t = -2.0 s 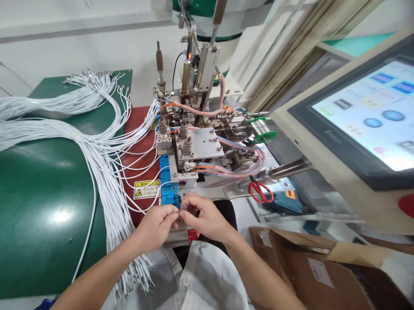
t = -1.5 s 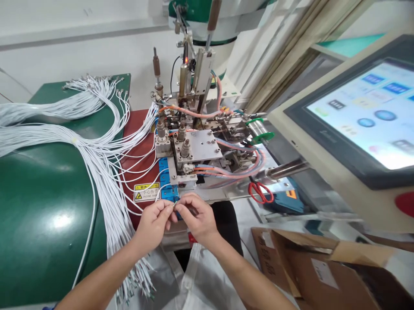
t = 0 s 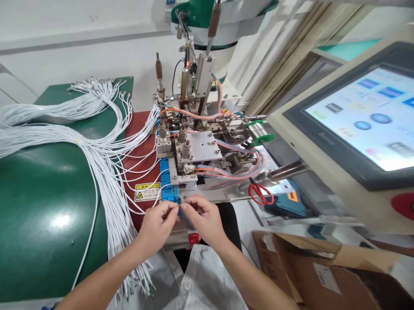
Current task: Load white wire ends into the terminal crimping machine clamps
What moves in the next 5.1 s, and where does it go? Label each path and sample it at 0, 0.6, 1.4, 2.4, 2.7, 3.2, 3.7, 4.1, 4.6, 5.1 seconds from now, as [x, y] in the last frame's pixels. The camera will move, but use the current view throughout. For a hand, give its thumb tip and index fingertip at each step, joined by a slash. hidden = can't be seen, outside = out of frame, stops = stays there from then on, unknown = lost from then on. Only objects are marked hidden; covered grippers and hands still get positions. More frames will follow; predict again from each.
white wire: [174, 206] [170, 203] [169, 203] [160, 188] stops
white wire: hidden hidden hidden [172, 219] [177, 209] [174, 207] [173, 206] [171, 206] [170, 205] [173, 207]
left hand: [177, 209]/[179, 215] [162, 205]/[168, 205] [163, 204]/[169, 204] [172, 218]/[173, 221] [178, 211]/[181, 208] [173, 209]/[179, 207] [174, 208]/[179, 209] [173, 210]/[177, 211] [171, 208]/[175, 207] [172, 208]/[174, 211]
right hand: [184, 204]/[183, 209] [184, 201]/[184, 207] [183, 194]/[185, 207] [200, 207]/[191, 210] [187, 209]/[184, 212] [184, 205]/[181, 208] [182, 204]/[181, 209] stops

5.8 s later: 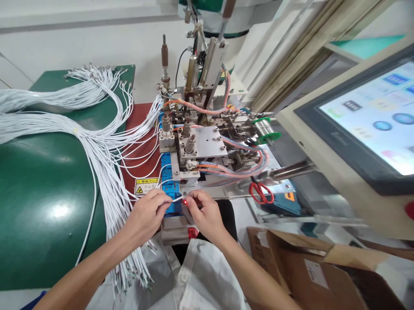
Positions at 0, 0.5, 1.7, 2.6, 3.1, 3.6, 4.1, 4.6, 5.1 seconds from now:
white wire: [174, 200] [171, 198] [160, 183] stops
white wire: hidden hidden [146, 229] [174, 201] [172, 199] [170, 202] [173, 201] [174, 200] [170, 197]
left hand: [168, 203]/[175, 201] [163, 198]/[169, 200] [150, 236]/[145, 245] [175, 199]/[180, 199] [173, 200]/[176, 201] [174, 205]/[180, 206] [172, 202]/[176, 203] [174, 202]/[176, 201] [162, 200]/[169, 200]
right hand: [188, 197]/[186, 203] [186, 197]/[185, 203] [206, 188]/[203, 202] [187, 201]/[184, 201] [183, 198]/[181, 203] [182, 201]/[181, 207] [181, 200]/[180, 207] [184, 199]/[184, 205] [184, 197]/[185, 202]

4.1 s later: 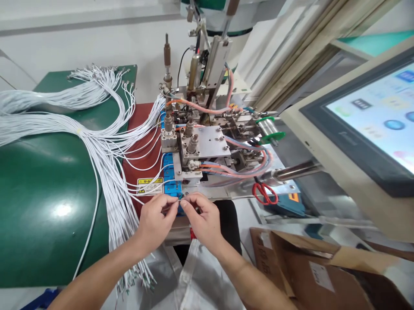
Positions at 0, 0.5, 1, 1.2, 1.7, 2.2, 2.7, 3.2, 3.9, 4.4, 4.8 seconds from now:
white wire: [176, 201] [177, 202] [174, 198] [173, 198] [173, 198] [162, 183] stops
white wire: hidden hidden hidden hidden hidden hidden [157, 237] [179, 207] [178, 201] stops
left hand: [174, 202]/[178, 203] [176, 202]/[178, 201] [164, 200]/[171, 200] [164, 199]/[169, 200] [163, 198]/[169, 200] [161, 205]/[169, 199] [159, 233]/[155, 241] [178, 208]/[182, 196] [178, 200]/[181, 207] [176, 200]/[178, 209] [175, 201]/[178, 204]
right hand: [183, 200]/[182, 207] [186, 199]/[186, 205] [186, 197]/[187, 203] [186, 197]/[186, 203] [186, 190]/[188, 202] [200, 187]/[194, 196] [206, 193]/[203, 207] [190, 207]/[186, 210] [186, 200]/[183, 204] stops

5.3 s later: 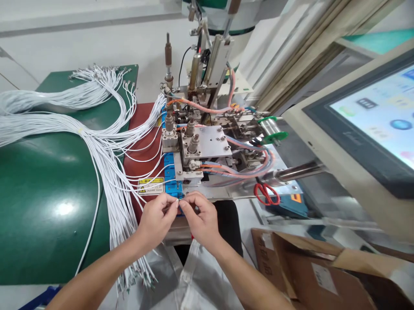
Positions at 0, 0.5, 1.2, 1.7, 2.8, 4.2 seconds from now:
white wire: [176, 201] [177, 200] [176, 199] [175, 198] [178, 200] [163, 184]
left hand: [176, 202]/[176, 207] [177, 201]/[178, 206] [166, 199]/[172, 201] [165, 198]/[172, 201] [166, 202]/[178, 202] [173, 215]/[175, 218]
right hand: [183, 200]/[183, 210] [184, 198]/[182, 203] [190, 199]/[187, 202] [190, 194]/[187, 199] [187, 192]/[189, 203] [205, 204]/[198, 213]

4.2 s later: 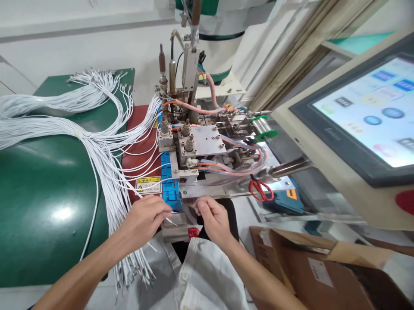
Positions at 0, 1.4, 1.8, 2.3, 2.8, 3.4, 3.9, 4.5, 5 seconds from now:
bundle of white wires: [91, 146] [91, 146] [91, 146] [91, 146] [84, 151] [70, 159] [76, 158] [81, 158] [90, 145]
left hand: [170, 212]/[172, 214] [152, 228]/[155, 224] [145, 232]/[140, 238] [154, 231]/[151, 232] [114, 178]/[108, 185] [99, 192]/[102, 186] [106, 198]/[102, 184] [118, 216]/[120, 198] [150, 229]/[156, 222]
right hand: [200, 201]/[194, 209] [195, 201]/[190, 207] [198, 202]/[195, 207] [202, 205]/[199, 209] [147, 239]/[140, 216] [134, 228]/[132, 207] [124, 215]/[120, 210] [140, 253]/[131, 245] [202, 222]/[196, 219]

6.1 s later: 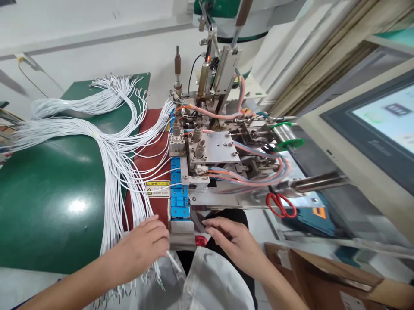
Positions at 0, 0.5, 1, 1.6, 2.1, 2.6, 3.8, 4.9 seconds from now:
white wire: [170, 256] [190, 214] [185, 204] [182, 202] [184, 202] [183, 203] [184, 205] [185, 209]
left hand: [167, 249]/[168, 252] [189, 216]/[194, 202] [185, 207]/[190, 209] [182, 204]/[185, 206] [186, 203]/[186, 205] [185, 205]/[186, 207] [187, 207]/[188, 212] [185, 212]/[189, 216]
right hand: [209, 227]/[201, 225] [201, 211]/[197, 215] [193, 203]/[191, 208] [190, 204]/[187, 207] [193, 202]/[191, 204] [191, 204]/[190, 210] [191, 204]/[190, 210] [193, 207]/[193, 215]

